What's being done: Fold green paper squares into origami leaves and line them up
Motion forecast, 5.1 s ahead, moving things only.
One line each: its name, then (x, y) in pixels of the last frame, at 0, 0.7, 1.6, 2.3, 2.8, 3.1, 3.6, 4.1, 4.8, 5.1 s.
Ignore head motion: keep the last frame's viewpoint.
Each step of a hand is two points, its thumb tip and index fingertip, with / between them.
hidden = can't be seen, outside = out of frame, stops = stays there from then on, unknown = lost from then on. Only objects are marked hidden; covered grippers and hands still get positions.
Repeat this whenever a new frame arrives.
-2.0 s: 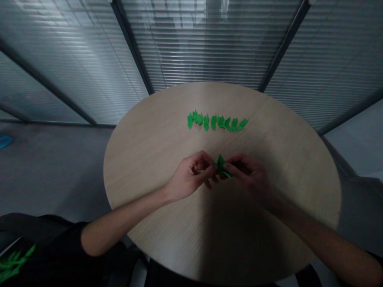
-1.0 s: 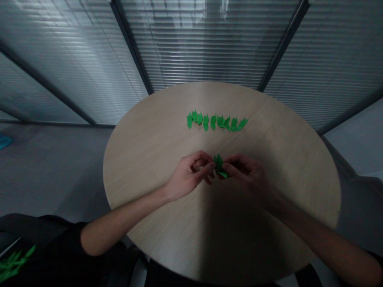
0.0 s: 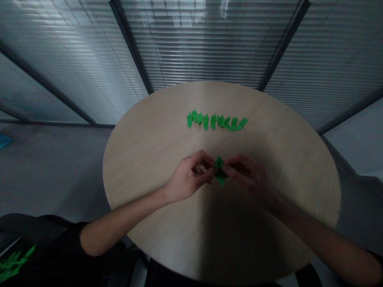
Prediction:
right hand: (222, 168)/(223, 168) (219, 177)/(221, 168) (218, 171)/(222, 167) (226, 168)/(222, 162) (224, 167)/(219, 163) (222, 170)/(219, 166) (215, 173)/(223, 164) (222, 168)/(221, 167) (216, 176)/(216, 175) (215, 177)/(215, 178)

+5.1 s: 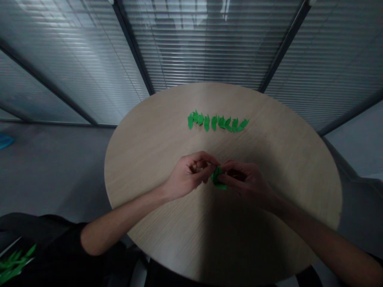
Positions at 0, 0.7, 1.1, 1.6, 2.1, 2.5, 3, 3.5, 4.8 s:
left hand: (218, 167)/(217, 167) (214, 173)/(211, 170) (212, 174)/(212, 172) (212, 172)/(213, 172) (213, 171)/(213, 171) (214, 172)/(215, 173) stops

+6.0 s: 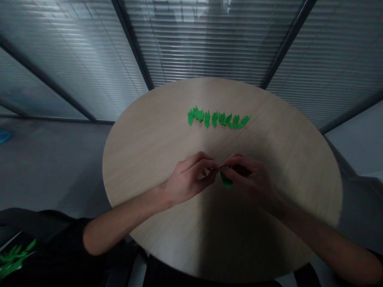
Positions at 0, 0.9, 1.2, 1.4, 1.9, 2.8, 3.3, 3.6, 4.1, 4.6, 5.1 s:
green origami leaf: (226, 179) (225, 174) (220, 166) (221, 169) (219, 168) (219, 170) (220, 171) (220, 171) (220, 168) (221, 163) (217, 159)
left hand: (215, 173)/(216, 171) (221, 174)/(219, 175) (220, 169)/(213, 172) (219, 170)/(215, 171) (219, 167)/(213, 172) (219, 169)/(212, 172) (218, 167)/(212, 171) (219, 166)/(212, 171) (219, 164)/(213, 169) (216, 169)/(217, 165) (210, 164)/(212, 162)
right hand: (220, 169)/(221, 172) (220, 165)/(222, 166) (223, 162)/(221, 166) (222, 164)/(224, 169) (223, 163)/(223, 169) (223, 165)/(223, 169) (220, 170)/(222, 171) (221, 169)/(221, 172) (221, 166)/(221, 169) (223, 161)/(222, 163) (221, 161)/(219, 161)

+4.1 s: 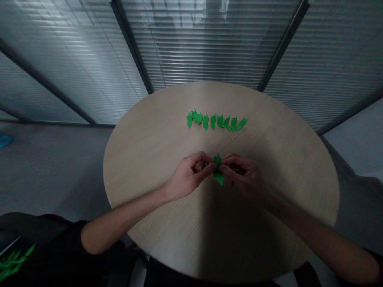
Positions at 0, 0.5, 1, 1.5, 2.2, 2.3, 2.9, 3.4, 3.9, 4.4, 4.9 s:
green origami leaf: (218, 169) (220, 164) (216, 160) stops
left hand: (217, 165)/(211, 170) (214, 170)/(216, 166) (209, 166)/(211, 164) (196, 149)/(200, 147) (177, 137)/(175, 143) (177, 140)/(173, 145) (177, 140)/(174, 145) (186, 149)/(180, 157) (189, 146)/(187, 147) (194, 143)/(200, 142) (212, 163)/(210, 160)
right hand: (219, 167)/(219, 170) (221, 162)/(220, 164) (220, 162)/(218, 162) (216, 161)/(215, 161) (243, 141)/(245, 153) (248, 141)/(251, 153) (245, 145)/(248, 154) (240, 149)/(245, 159) stops

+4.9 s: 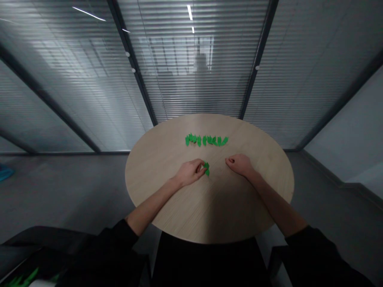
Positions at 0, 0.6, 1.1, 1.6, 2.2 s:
green origami leaf: (206, 168) (205, 169) (189, 149) (181, 142) (183, 141)
left hand: (205, 169)/(204, 168) (203, 169)/(202, 171) (188, 150)/(187, 152) (182, 143)/(180, 140) (183, 142)/(181, 139)

